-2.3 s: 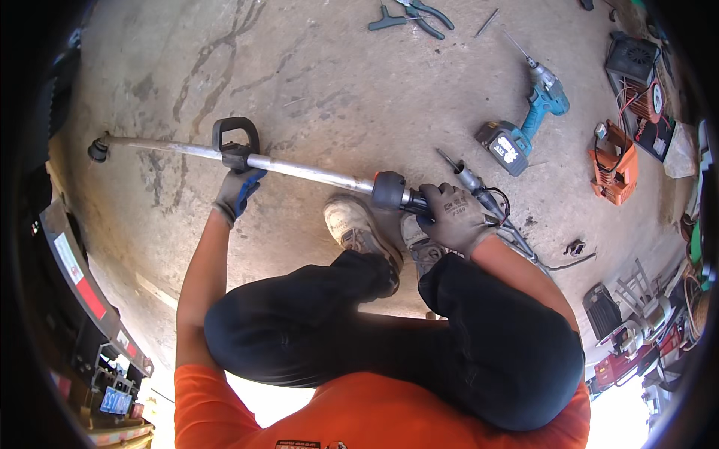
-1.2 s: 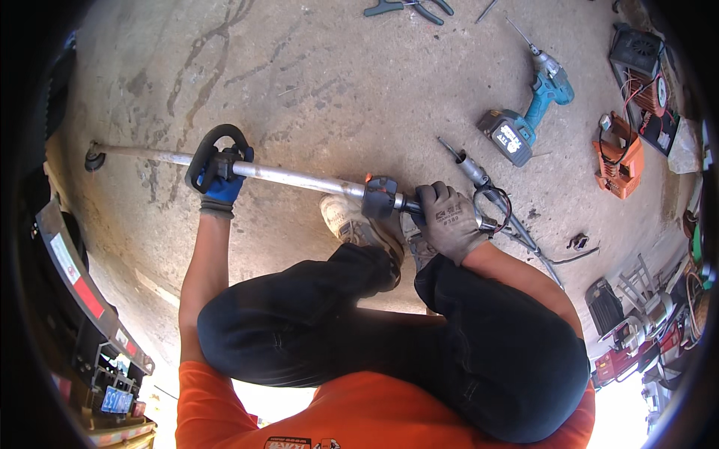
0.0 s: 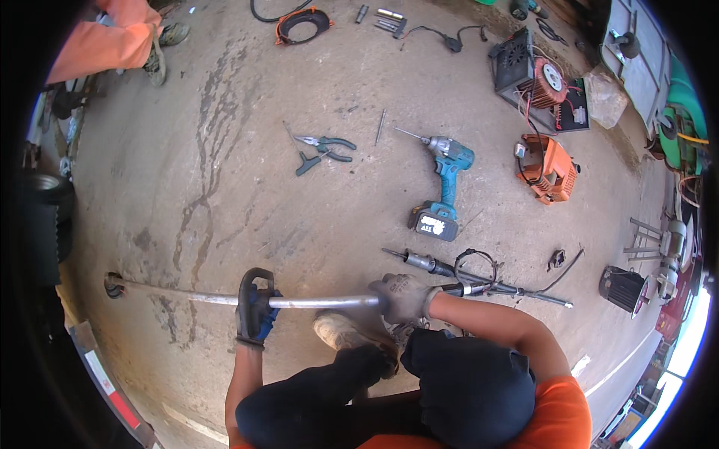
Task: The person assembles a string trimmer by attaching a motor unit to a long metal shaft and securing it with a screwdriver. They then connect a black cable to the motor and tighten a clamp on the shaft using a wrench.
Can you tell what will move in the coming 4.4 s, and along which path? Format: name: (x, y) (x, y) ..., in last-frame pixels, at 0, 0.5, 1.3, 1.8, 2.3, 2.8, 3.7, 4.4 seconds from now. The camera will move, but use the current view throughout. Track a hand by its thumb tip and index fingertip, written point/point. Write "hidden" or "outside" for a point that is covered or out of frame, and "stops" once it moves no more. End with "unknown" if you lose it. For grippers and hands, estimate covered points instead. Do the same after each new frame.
string trimmer shaft with handles: (317, 302) (316, 297) (319, 272) (362, 261) (491, 416) (580, 419) (498, 321) (523, 343)
black flexible drive shaft: (494, 286) (494, 286) (494, 286) (494, 286) (513, 274) (552, 337) (519, 298) (529, 295)
left hand: (250, 289)/(258, 283) (246, 263)/(255, 264) (240, 241)/(248, 243) (238, 228)/(247, 232) (365, 334)/(381, 347) (418, 335)/(430, 339) (346, 259)/(343, 254) (520, 377)/(551, 335)
right hand: (391, 313)/(377, 291) (385, 330)/(379, 299) (395, 301)/(386, 259) (517, 281)/(514, 251) (611, 418)/(624, 391) unknown

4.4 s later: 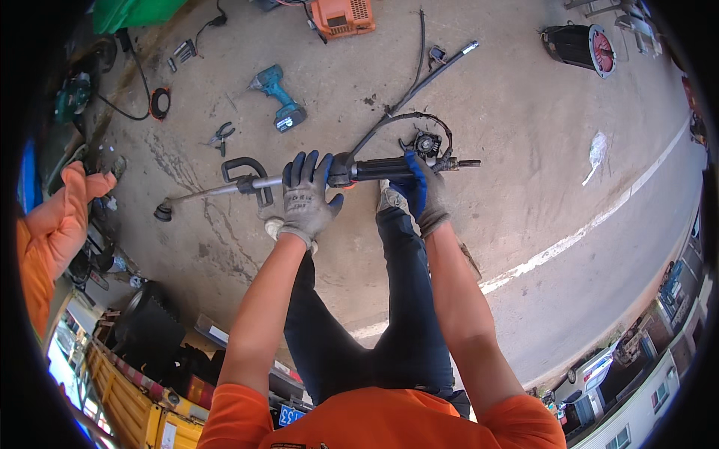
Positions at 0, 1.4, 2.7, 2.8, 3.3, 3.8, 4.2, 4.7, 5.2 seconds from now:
string trimmer shaft with handles: (276, 181) (318, 162) (314, 169) (315, 177) (310, 156) (310, 165) (311, 161) (308, 158) (305, 172)
left hand: (335, 190)/(324, 156) (284, 185)/(277, 175) (288, 179)/(281, 174) (291, 186)/(281, 180) (284, 165)/(280, 161) (283, 173)/(278, 171) (285, 171)/(279, 167) (286, 168)/(278, 166) (283, 181)/(275, 178)
right hand: (412, 155)/(405, 159) (391, 146)/(394, 131) (400, 162)/(399, 148) (405, 169)/(409, 144) (398, 118)/(397, 119) (393, 149)/(396, 142) (398, 129)/(396, 129) (382, 123)/(392, 119) (401, 161)/(402, 150)

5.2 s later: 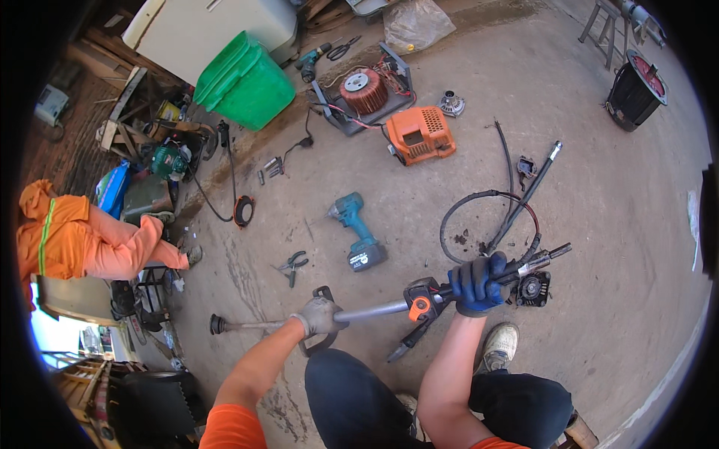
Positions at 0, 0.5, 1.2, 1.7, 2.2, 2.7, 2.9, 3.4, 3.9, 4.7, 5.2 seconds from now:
string trimmer shaft with handles: (368, 312) (380, 299) (373, 299) (381, 301) (368, 299) (360, 303) (353, 305) (352, 308) (333, 308) (357, 308) (341, 303)
left hand: (346, 325)/(338, 321) (354, 310)/(349, 308) (347, 310)/(338, 310) (354, 319)/(345, 315) (346, 315)/(337, 312) (326, 314)/(311, 290) (307, 323)/(297, 317) (294, 312)/(294, 310) (278, 307)/(281, 306) (300, 319)/(299, 316) (287, 305)/(290, 302)
right hand: (499, 292)/(499, 273) (486, 246)/(489, 244) (457, 257)/(467, 243) (506, 260)/(493, 235) (488, 241)/(481, 233) (475, 239)/(474, 237) (468, 240)/(466, 242) (453, 254)/(460, 249) (436, 277)/(442, 250) (445, 249)/(452, 248) (438, 255)/(445, 245)

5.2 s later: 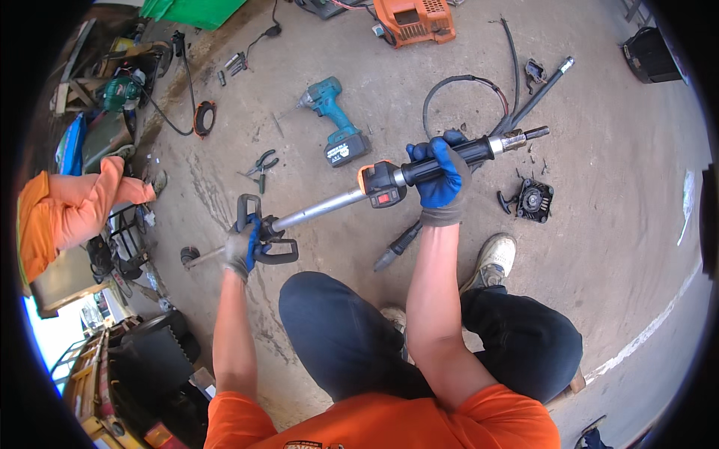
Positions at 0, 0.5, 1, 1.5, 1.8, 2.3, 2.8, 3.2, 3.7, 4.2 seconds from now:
string trimmer shaft with handles: (318, 209) (326, 203) (317, 222) (307, 248) (306, 241) (288, 238) (275, 233) (282, 229) (272, 237) (263, 238)
left hand: (257, 219)/(260, 215) (266, 218)/(270, 213) (256, 235)/(255, 226) (254, 254)/(253, 245) (250, 251)/(248, 240) (236, 250)/(235, 240) (242, 239)/(239, 231) (257, 262)/(243, 256) (245, 265)/(236, 264) (236, 263)/(226, 264)
right hand: (439, 147)/(447, 136) (441, 161)/(417, 119) (432, 188)/(425, 183) (370, 260)/(365, 230) (381, 247)/(380, 217) (355, 243)/(350, 209) (425, 117)/(438, 125) (405, 158)/(396, 151) (358, 176)/(356, 156) (349, 171)/(341, 162)

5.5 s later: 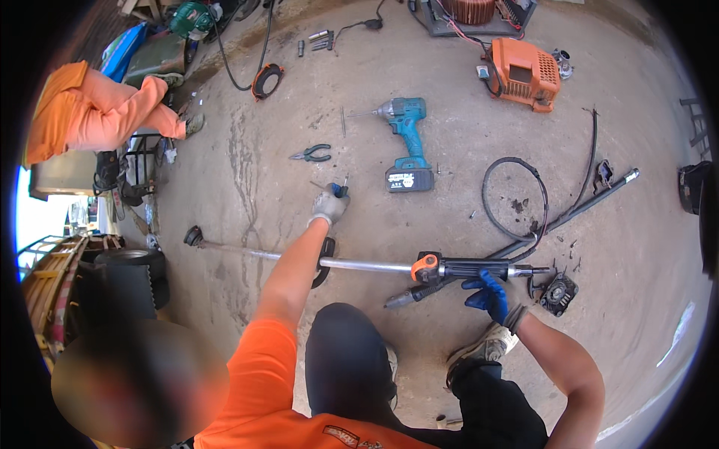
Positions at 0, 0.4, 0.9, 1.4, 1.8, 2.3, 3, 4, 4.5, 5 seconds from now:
string trimmer shaft with handles: (359, 266) (400, 279) (434, 272) (407, 266) (408, 256) (363, 262) (438, 274) (449, 281) (445, 289) (437, 283)
green T-handle wrench: (330, 190) (473, 231) (481, 249) (471, 246) (507, 310) (522, 300) (512, 305) (506, 301) (501, 300) (491, 296)
left hand: (345, 200)/(335, 193) (463, 256)/(468, 240) (476, 259)/(483, 247) (468, 252)/(472, 237) (465, 264)/(462, 238) (479, 279)/(475, 256) (483, 289)/(480, 272) (485, 285)/(481, 267) (480, 296)/(477, 274) (472, 288)/(470, 266)
right hand: (483, 270)/(470, 274) (472, 280)/(465, 277) (482, 260)/(462, 256) (485, 261)/(464, 266) (520, 325)/(512, 316) (528, 320)/(529, 302) (521, 339)/(524, 311) (523, 318)/(518, 313) (526, 309)/(518, 307) (515, 305)/(506, 305)

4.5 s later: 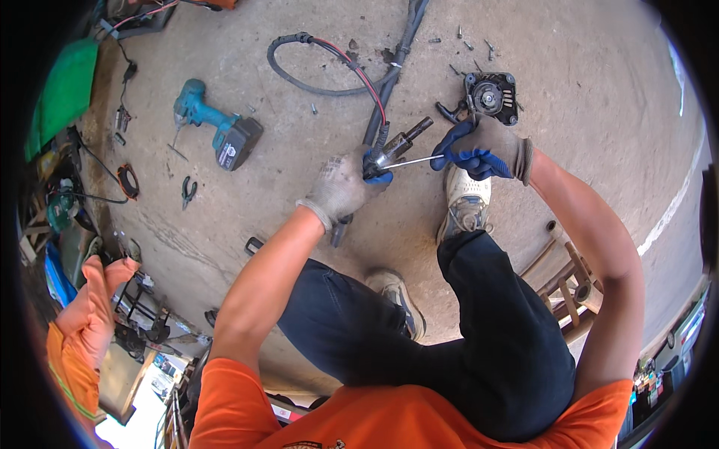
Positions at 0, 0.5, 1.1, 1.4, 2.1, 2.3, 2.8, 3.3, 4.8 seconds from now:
string trimmer shaft with handles: (343, 204) (332, 206) (268, 235) (259, 255) (274, 251) (285, 249) (296, 252) (295, 260) (314, 252)
green T-handle wrench: (424, 159) (412, 162) (385, 21) (342, 65) stops
left hand: (385, 179)/(369, 158) (370, 179)/(353, 158) (347, 162)/(331, 142) (343, 177)/(331, 158) (327, 220)/(304, 200) (325, 220)/(316, 214) (280, 265)/(274, 257) (281, 261)/(279, 267) (297, 270)/(294, 262)
right hand: (448, 153)/(442, 156) (430, 159)/(423, 166) (407, 41)/(414, 8) (334, 176)/(317, 153) (344, 176)/(337, 167) (363, 183)/(359, 175) (372, 223)/(375, 216) (363, 231)/(364, 225) (395, 198)/(384, 189)

